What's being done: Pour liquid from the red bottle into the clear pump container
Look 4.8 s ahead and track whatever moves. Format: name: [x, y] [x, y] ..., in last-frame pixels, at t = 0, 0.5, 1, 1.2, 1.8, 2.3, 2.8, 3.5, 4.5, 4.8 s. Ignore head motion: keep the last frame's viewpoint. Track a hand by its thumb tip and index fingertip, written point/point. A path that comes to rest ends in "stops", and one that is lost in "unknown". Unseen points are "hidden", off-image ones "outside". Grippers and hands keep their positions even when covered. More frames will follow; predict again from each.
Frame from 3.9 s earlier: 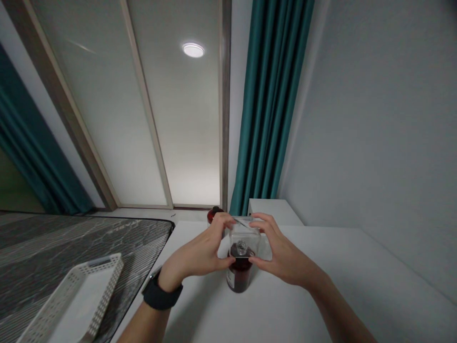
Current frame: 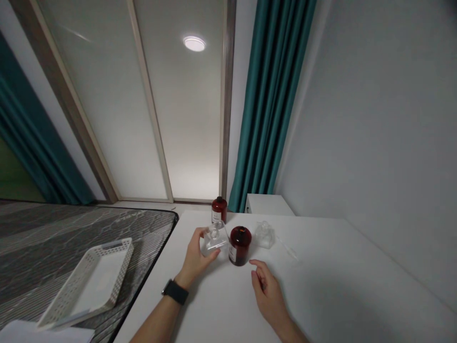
clear square container: [215, 238] [220, 245] [220, 246] [221, 248] [226, 250] [231, 256] [233, 259] [239, 271] [225, 252] [226, 252]
white pump head with tube: [291, 253] [291, 253] [291, 253] [296, 254] [293, 252] [302, 262] [299, 283] [267, 276] [226, 234] [229, 236]
left hand: [217, 246]/[209, 231] [223, 256]/[215, 236] [222, 256]/[215, 237] [222, 256]/[215, 236] [227, 261]/[220, 239] [232, 268]/[226, 244] [233, 273]/[226, 241] [242, 291]/[238, 250] [222, 261]/[220, 238] [223, 263]/[219, 237]
right hand: [251, 270]/[247, 265] [254, 271]/[249, 262] [291, 257]/[289, 248] [292, 253]/[295, 247] [290, 253]/[292, 249] [297, 257]/[299, 252] [295, 284]/[293, 277] [269, 281]/[271, 262] [254, 252]/[247, 248] [245, 251]/[250, 236]

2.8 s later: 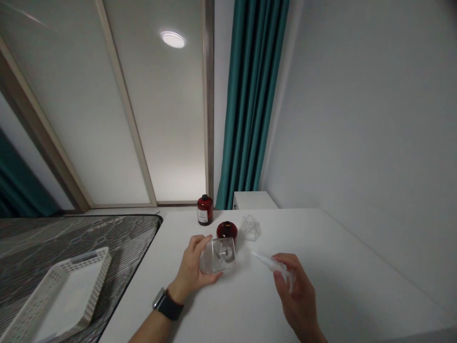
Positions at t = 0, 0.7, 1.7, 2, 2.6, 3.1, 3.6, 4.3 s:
clear square container: [218, 255] [224, 266] [209, 248] [211, 249] [214, 251] [214, 251] [219, 253] [220, 258]
white pump head with tube: [278, 268] [248, 266] [209, 230] [212, 232] [216, 237] [217, 237] [230, 241] [226, 244]
left hand: [219, 269]/[211, 238] [228, 284]/[223, 245] [207, 257]/[205, 236] [208, 259]/[204, 235] [212, 261]/[206, 236] [215, 263]/[209, 237] [224, 266]/[217, 238] [225, 271]/[219, 243]
right hand: [276, 269]/[274, 264] [252, 270]/[253, 252] [239, 246]/[232, 243] [231, 247]/[235, 231] [237, 245]/[235, 233] [224, 241]/[219, 234] [233, 245]/[230, 237] [228, 249]/[229, 240]

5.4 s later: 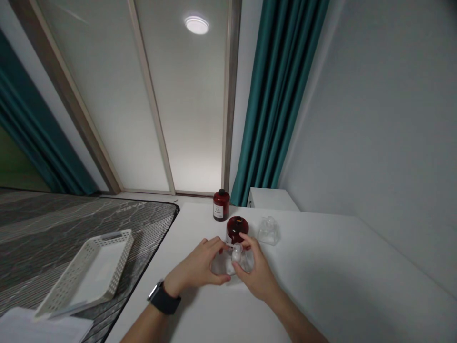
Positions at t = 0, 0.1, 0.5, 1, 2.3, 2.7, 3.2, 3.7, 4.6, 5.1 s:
white pump head with tube: [238, 252] [237, 252] [237, 254] [236, 254] [241, 250] [240, 251] [240, 250] [241, 251] [232, 244] [237, 245]
left hand: [227, 279]/[229, 256] [226, 279]/[229, 255] [222, 281]/[230, 255] [222, 281]/[228, 255] [225, 272]/[231, 247] [229, 275]/[232, 247] [232, 276]/[232, 247] [231, 279]/[233, 250] [222, 273]/[230, 238] [227, 267]/[229, 247]
right hand: [238, 261]/[239, 235] [241, 260]/[241, 234] [247, 255]/[243, 235] [248, 262]/[242, 236] [238, 258]/[242, 231] [238, 259]/[243, 231] [238, 258]/[242, 230] [240, 258]/[239, 230] [243, 274]/[239, 233] [233, 277]/[241, 232]

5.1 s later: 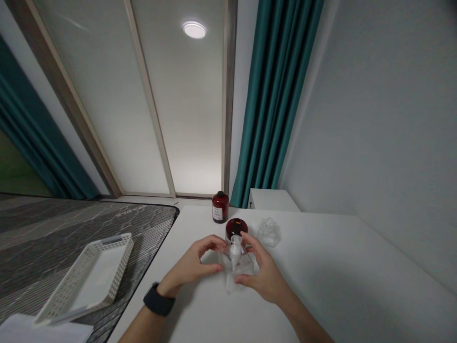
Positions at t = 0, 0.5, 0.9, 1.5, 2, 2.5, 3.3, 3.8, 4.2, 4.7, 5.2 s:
clear square container: [236, 268] [236, 260] [237, 260] [288, 262] [290, 238] stops
white pump head with tube: [236, 247] [237, 250] [240, 248] [293, 252] [295, 228] [291, 225] stops
dark red labeled bottle: [236, 232] [236, 232] [236, 232] [236, 232] [236, 232] [236, 232] [236, 232] [236, 232] [235, 238] [222, 245] [220, 245]
left hand: [225, 270]/[227, 249] [228, 275]/[231, 242] [224, 260]/[229, 240] [226, 247]/[228, 252] [230, 251]/[231, 254] [228, 250]/[231, 252] [224, 246]/[228, 244] [223, 246]/[220, 226] [226, 248]/[218, 222] [220, 244]/[213, 220] [222, 245]/[218, 224]
right hand: [231, 280]/[239, 234] [233, 272]/[241, 238] [235, 271]/[242, 233] [288, 268]/[294, 244] [290, 240]/[294, 226] [287, 240]/[289, 225] [289, 250]/[277, 246] [246, 243]/[246, 226] [247, 243]/[246, 229] [236, 256]/[232, 236] [241, 249]/[234, 231]

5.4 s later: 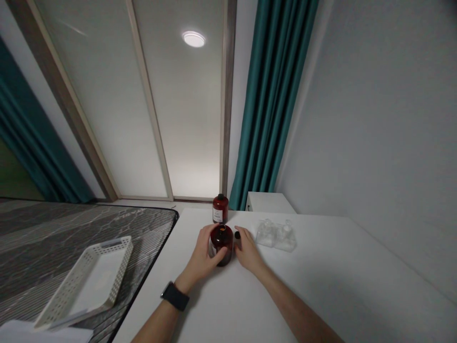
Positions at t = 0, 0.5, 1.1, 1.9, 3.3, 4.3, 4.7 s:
dark red labeled bottle: [221, 245] [221, 246] [224, 247] [238, 256] stops
small black bottle cap: [237, 235] [239, 238] [249, 234] [244, 237] [240, 241] stops
left hand: [224, 246]/[220, 226] [224, 246]/[220, 226] [226, 248]/[223, 227] [234, 262]/[231, 239] [232, 261]/[236, 239] stops
right hand: [238, 245]/[232, 227] [241, 241]/[235, 229] [249, 238]/[245, 229] [247, 243]/[244, 238] [240, 248]/[240, 234] stops

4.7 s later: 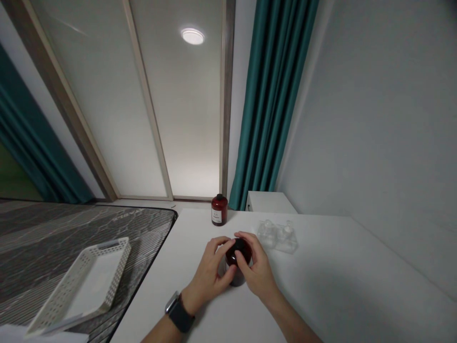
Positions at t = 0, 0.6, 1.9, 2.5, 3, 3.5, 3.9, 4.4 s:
left hand: [233, 263]/[236, 241] [232, 263]/[235, 241] [241, 248]/[234, 245] [246, 249]/[233, 246] [246, 248]/[240, 243] [248, 250]/[241, 245] [243, 252]/[239, 243] [244, 251]/[234, 242]
right hand: [238, 251]/[237, 235] [238, 251]/[238, 234] [243, 262]/[239, 225] [241, 264]/[238, 226] [239, 262]/[238, 226] [238, 264]/[237, 226] stops

